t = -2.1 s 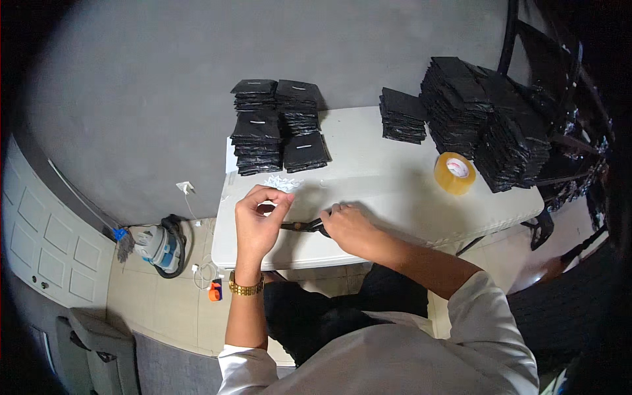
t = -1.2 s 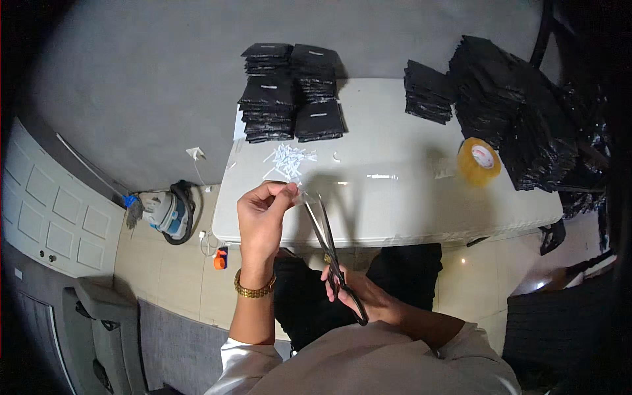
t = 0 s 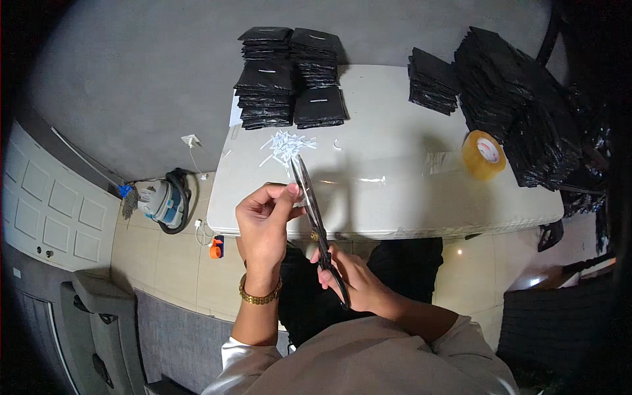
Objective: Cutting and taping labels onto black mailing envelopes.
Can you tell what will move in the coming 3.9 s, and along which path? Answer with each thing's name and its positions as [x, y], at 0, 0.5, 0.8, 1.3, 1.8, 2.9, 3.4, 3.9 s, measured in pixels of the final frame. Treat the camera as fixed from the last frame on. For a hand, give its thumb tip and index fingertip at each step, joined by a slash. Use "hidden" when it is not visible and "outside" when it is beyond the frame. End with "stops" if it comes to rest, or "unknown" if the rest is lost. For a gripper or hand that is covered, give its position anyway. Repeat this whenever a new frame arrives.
black-handled scissors: [319, 234] [319, 232] [320, 227] [316, 233] [312, 252] [322, 235] [320, 232] [321, 229]
long clear tape strip: [376, 180] [378, 177] [391, 173] [378, 175] [378, 177] [378, 178] [378, 177] [386, 173]
small clear tape piece: hidden hidden [286, 190] [276, 139] [276, 134] [272, 139] [272, 140] [259, 139]
left hand: [291, 185]/[297, 192] [293, 184]/[300, 192] [279, 183]/[285, 178] [292, 181]/[274, 143] [292, 173]/[273, 136] [289, 177]/[271, 144] [288, 175]/[272, 143] [278, 170]/[257, 141]
right hand: [317, 274]/[316, 260] [320, 267]/[316, 263] [320, 266]/[317, 259] [319, 268]/[318, 263] [316, 292]/[322, 276] [315, 277]/[321, 262] [316, 269]/[319, 262] [318, 263]/[321, 261]

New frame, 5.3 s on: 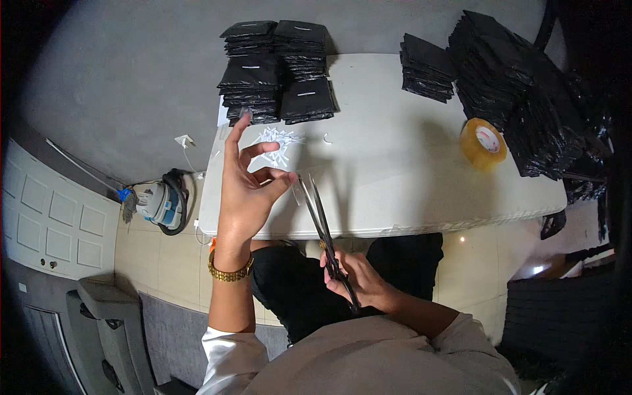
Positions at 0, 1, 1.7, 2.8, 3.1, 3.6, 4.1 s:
black-handled scissors: [327, 243] [319, 230] [322, 227] [319, 253] [330, 257] [334, 242] [327, 236]
long clear tape strip: [375, 173] [376, 173] [386, 166] [384, 168] stops
small clear tape piece: [247, 115] [245, 121] [214, 100] [288, 84] [281, 87] [264, 94] [269, 97]
small clear tape piece: [278, 147] [279, 152] [231, 108] [290, 111] [277, 113] [270, 121] [275, 124]
small clear tape piece: hidden hidden [265, 132] [307, 148] [300, 147] [294, 148] [295, 150]
left hand: [287, 178]/[249, 119] [288, 180]/[250, 125] [277, 159]/[219, 102] [307, 173]/[290, 92] [306, 174]/[284, 94] [301, 170]/[267, 96] [303, 175]/[271, 101]
right hand: [320, 284]/[324, 267] [314, 265]/[318, 260] [317, 261]/[321, 255] [324, 293]/[331, 272] [331, 298]/[333, 278] [326, 284]/[334, 266] [321, 277]/[330, 261]

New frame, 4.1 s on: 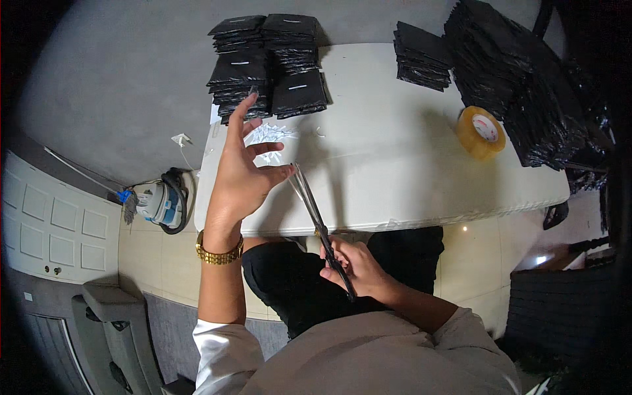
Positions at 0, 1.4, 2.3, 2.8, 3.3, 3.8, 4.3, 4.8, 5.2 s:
black-handled scissors: [322, 232] [324, 186] [363, 170] stops
long clear tape strip: [375, 162] [393, 145] stops
small clear tape piece: [255, 93] [196, 120] [226, 125] [306, 170] [340, 183] [351, 183] [369, 185] [362, 172] [318, 193]
small clear tape piece: [262, 120] [219, 134] [250, 134] [336, 175] [360, 185] [363, 191] [380, 200] [374, 193] [338, 193]
small clear tape piece: [283, 146] [240, 153] [270, 159] [349, 205] [368, 211] [367, 209] [359, 208] [350, 207] [342, 206]
small clear tape piece: hidden [254, 173] [292, 188] [355, 235] [363, 237] [359, 234] [366, 227] [381, 221] [381, 221]
left hand: [293, 171]/[257, 98] [239, 164]/[202, 120] [278, 179]/[229, 126] [345, 227]/[306, 168] [357, 234]/[345, 181] [357, 230]/[355, 185] [363, 224]/[375, 189] [360, 214]/[373, 181] [336, 227]/[319, 186]
right hand: [317, 274]/[326, 258] [325, 218]/[351, 215] [398, 183]/[398, 167] [358, 251]/[367, 230] [362, 246]/[359, 240] [361, 241]/[357, 237] [361, 230]/[357, 229] [367, 231]/[365, 246] [369, 232]/[368, 248]

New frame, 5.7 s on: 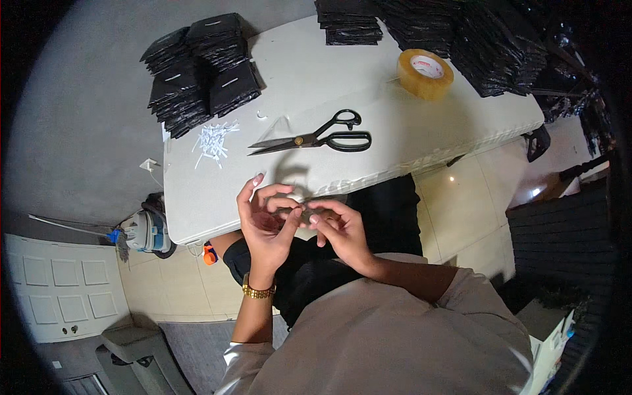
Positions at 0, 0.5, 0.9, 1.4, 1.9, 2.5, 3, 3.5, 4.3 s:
small clear tape piece: [256, 184] [277, 173] [283, 172] [285, 167] [243, 175] [266, 181] [271, 180] [259, 204] [290, 216]
small clear tape piece: [293, 190] [300, 179] [300, 178] [294, 172] [289, 212] [300, 209] [300, 204] [303, 198] [303, 198]
small clear tape piece: [305, 212] [311, 203] [309, 201] [314, 193] stops
left hand: [300, 209]/[260, 173] [307, 202]/[275, 168] [305, 200]/[278, 169] [302, 200]/[282, 166] [281, 211]/[241, 174] [294, 209]/[265, 179] [291, 207]/[265, 181] [258, 206]/[259, 202] [284, 219]/[282, 214]
right hand: [312, 218]/[310, 209] [315, 207]/[315, 206] [313, 205]/[312, 206] [313, 204]/[325, 223] [299, 226]/[299, 215] [304, 215]/[304, 216] [305, 207]/[307, 217] [291, 238]/[298, 236] [292, 223]/[292, 222]

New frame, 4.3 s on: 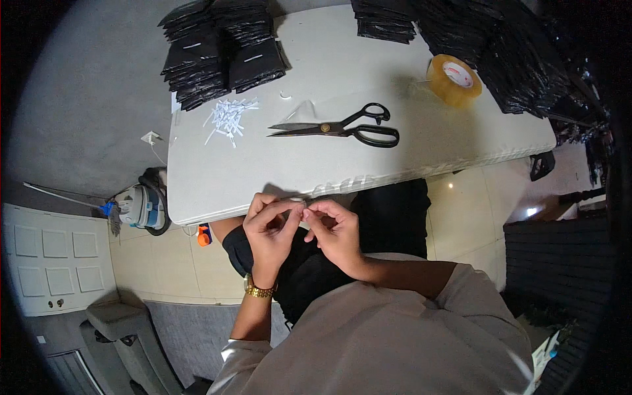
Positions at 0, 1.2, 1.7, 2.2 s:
left hand: [298, 209]/[296, 203] [269, 185]/[259, 171] [285, 191]/[285, 183] [296, 212]/[295, 202]
right hand: [305, 214]/[305, 212] [307, 201]/[312, 210] [307, 213]/[313, 213] [302, 221]/[307, 219]

